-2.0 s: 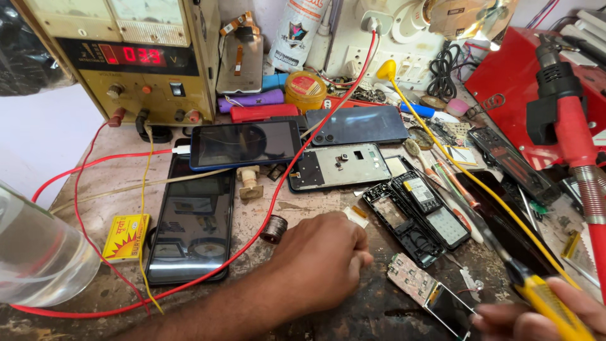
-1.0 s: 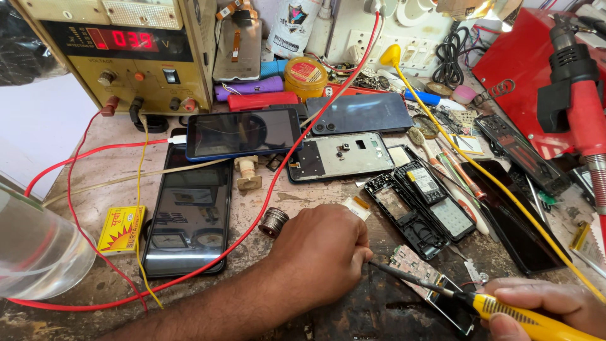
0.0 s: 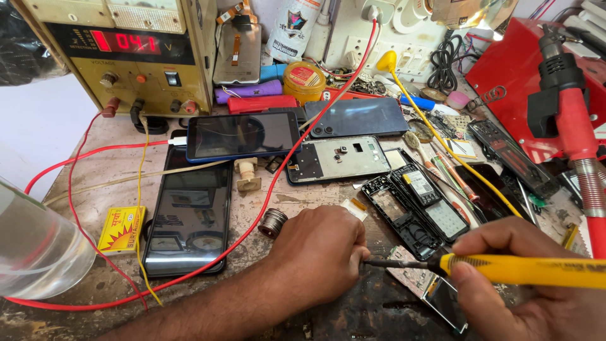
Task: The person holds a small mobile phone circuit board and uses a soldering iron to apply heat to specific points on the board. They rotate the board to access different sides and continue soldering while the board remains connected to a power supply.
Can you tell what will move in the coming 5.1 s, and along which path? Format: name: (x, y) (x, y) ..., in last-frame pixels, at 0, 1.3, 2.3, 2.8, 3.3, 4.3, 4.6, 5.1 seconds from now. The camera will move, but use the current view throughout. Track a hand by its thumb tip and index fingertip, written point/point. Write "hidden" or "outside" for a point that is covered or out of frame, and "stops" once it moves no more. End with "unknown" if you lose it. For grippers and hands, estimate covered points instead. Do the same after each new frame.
yellow soldering iron: (497, 268) (516, 284) (557, 289) (502, 254) (503, 250) (488, 260) (548, 271) (578, 135)
tiny phone component: hidden hidden (343, 220) (409, 243) (415, 242) (408, 247) hidden hidden
left hand: (364, 257)/(354, 256) (362, 260)/(353, 259) (374, 223)/(367, 224) (408, 228)/(402, 228) (409, 233)/(403, 235) (401, 249)/(392, 254) (381, 250)/(369, 251) (359, 257)/(356, 260)
right hand: (458, 268)/(468, 254) (484, 276)/(489, 264) (538, 301)/(534, 279) (426, 255)/(495, 240) (425, 249)/(499, 228) (416, 252)/(484, 224) (522, 277)/(557, 252) (535, 135)/(536, 131)

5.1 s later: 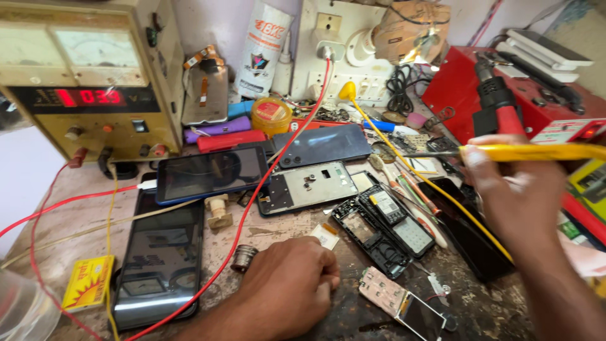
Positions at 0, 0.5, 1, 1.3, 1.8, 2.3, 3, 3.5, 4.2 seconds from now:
yellow soldering iron: (507, 152) (472, 151) (491, 304) (477, 299) (473, 301) (469, 293) (461, 283) (449, 265) (444, 256)
right hand: (473, 154)/(474, 151) (437, 156)/(440, 149) (474, 307)/(475, 284) (456, 298)/(455, 280) (451, 297)/(449, 284) (449, 291)/(444, 277) (437, 286)/(435, 272) (413, 279)/(412, 261) (406, 278)/(407, 256)

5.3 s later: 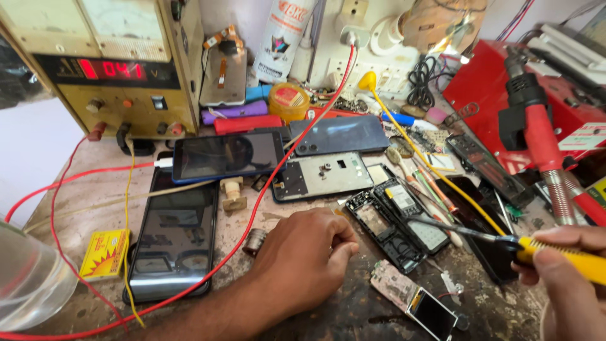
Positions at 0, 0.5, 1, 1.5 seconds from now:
yellow soldering iron: (559, 258) (598, 276) outside (605, 284)
left hand: (354, 252)/(350, 249) (391, 172)/(396, 173) (404, 134)/(409, 135) (403, 144)/(400, 136)
right hand: (551, 257)/(554, 253) (583, 262)/(576, 257) (591, 258)/(590, 255) (572, 256)/(576, 250)

